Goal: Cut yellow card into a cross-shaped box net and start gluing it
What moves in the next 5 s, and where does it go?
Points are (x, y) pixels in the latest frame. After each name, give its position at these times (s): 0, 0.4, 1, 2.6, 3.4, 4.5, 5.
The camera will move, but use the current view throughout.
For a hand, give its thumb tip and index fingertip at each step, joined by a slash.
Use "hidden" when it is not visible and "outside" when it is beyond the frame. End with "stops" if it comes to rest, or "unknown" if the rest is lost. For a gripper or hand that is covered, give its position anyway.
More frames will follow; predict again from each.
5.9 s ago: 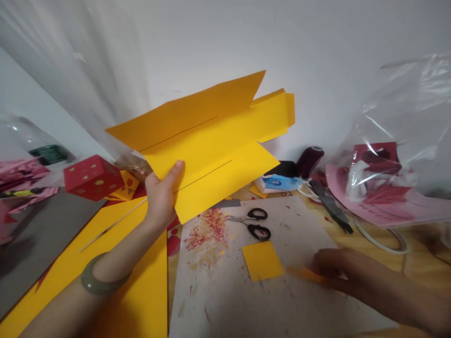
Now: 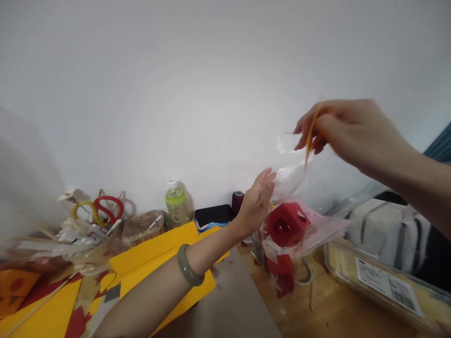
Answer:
large yellow card box net: (166, 266) (166, 266) (166, 266) (166, 266) (145, 234) (168, 286) (174, 279)
black-handled scissors: hidden hidden hidden hidden (186, 297) (222, 336) (242, 300)
square yellow card offcut: (312, 131) (294, 183) (262, 200) stops
thin yellow card strip: (309, 150) (310, 179) hidden hidden hidden hidden hidden
left hand: (271, 178)/(275, 170) (264, 176)/(277, 172) (216, 164)/(227, 167) unknown
right hand: (322, 125)/(306, 138) (312, 184)/(289, 172) (312, 164)/(310, 152) (200, 311)/(193, 325) (189, 297)/(185, 290) outside/(214, 316) (230, 300)/(236, 278)

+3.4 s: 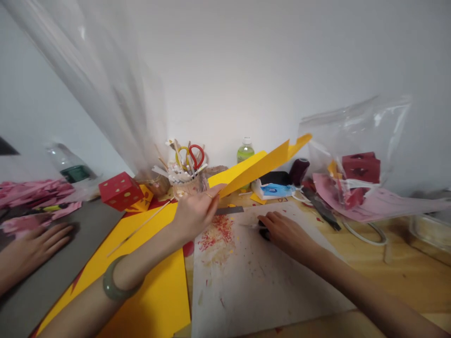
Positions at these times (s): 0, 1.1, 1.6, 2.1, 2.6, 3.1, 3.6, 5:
large yellow card box net: (250, 169) (253, 216) (253, 215) (249, 212) (277, 201) (291, 220) (253, 204) (237, 199)
black-handled scissors: (262, 229) (313, 250) (331, 233) (305, 219) (360, 247) (356, 261) (343, 254) (298, 281)
rectangular yellow card offcut: hidden outside (291, 270) (285, 282) stops
left hand: (216, 198)/(223, 185) outside (265, 294)/(283, 276) (240, 307)/(247, 280) (232, 247)/(234, 231) (218, 230)/(222, 226) (223, 245)/(215, 207) (209, 249)/(196, 208)
right hand: (265, 230)/(260, 225) (308, 254)/(304, 238) (322, 230)/(320, 219) (298, 215)/(298, 214) (341, 228)/(353, 225) (339, 238)/(342, 237) (322, 248)/(328, 239) (281, 291)/(271, 276)

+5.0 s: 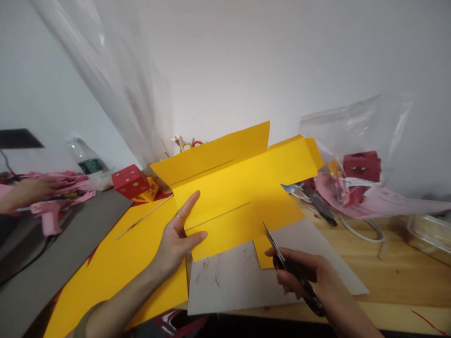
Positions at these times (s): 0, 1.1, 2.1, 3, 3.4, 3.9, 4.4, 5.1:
large yellow card box net: (233, 188) (239, 192) (245, 195) (250, 196) (252, 198) (253, 200) stops
black-handled scissors: (285, 263) (286, 261) (287, 262) (289, 266) (292, 268) (294, 269) (295, 269) (302, 276)
left hand: (206, 231)/(196, 195) (209, 234)/(199, 198) (212, 241)/(199, 202) (214, 245)/(203, 205) (216, 249)/(205, 207) (215, 252)/(202, 209) (216, 250)/(204, 207) (216, 254)/(205, 209)
right hand: (268, 269)/(262, 259) (270, 267)/(264, 255) (273, 264)/(281, 259) (270, 263)/(288, 259) (272, 263)/(284, 255) (276, 262)/(286, 252) (274, 262)/(289, 257) (276, 272)/(291, 272)

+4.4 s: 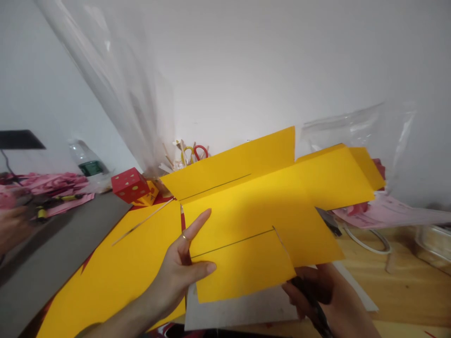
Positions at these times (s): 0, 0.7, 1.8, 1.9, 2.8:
large yellow card box net: (256, 208) (259, 209) (261, 211) (262, 212) (239, 205)
black-handled scissors: (300, 284) (308, 292) (310, 298) (311, 299) (285, 265)
left hand: (217, 261)/(204, 213) (217, 266)/(205, 217) (221, 266)/(209, 219) (222, 267)/(210, 219) (242, 272)/(214, 221)
right hand: (278, 275)/(293, 270) (280, 286)/(296, 287) (284, 289)/(293, 279) (285, 289)/(294, 280) (260, 256)/(266, 244)

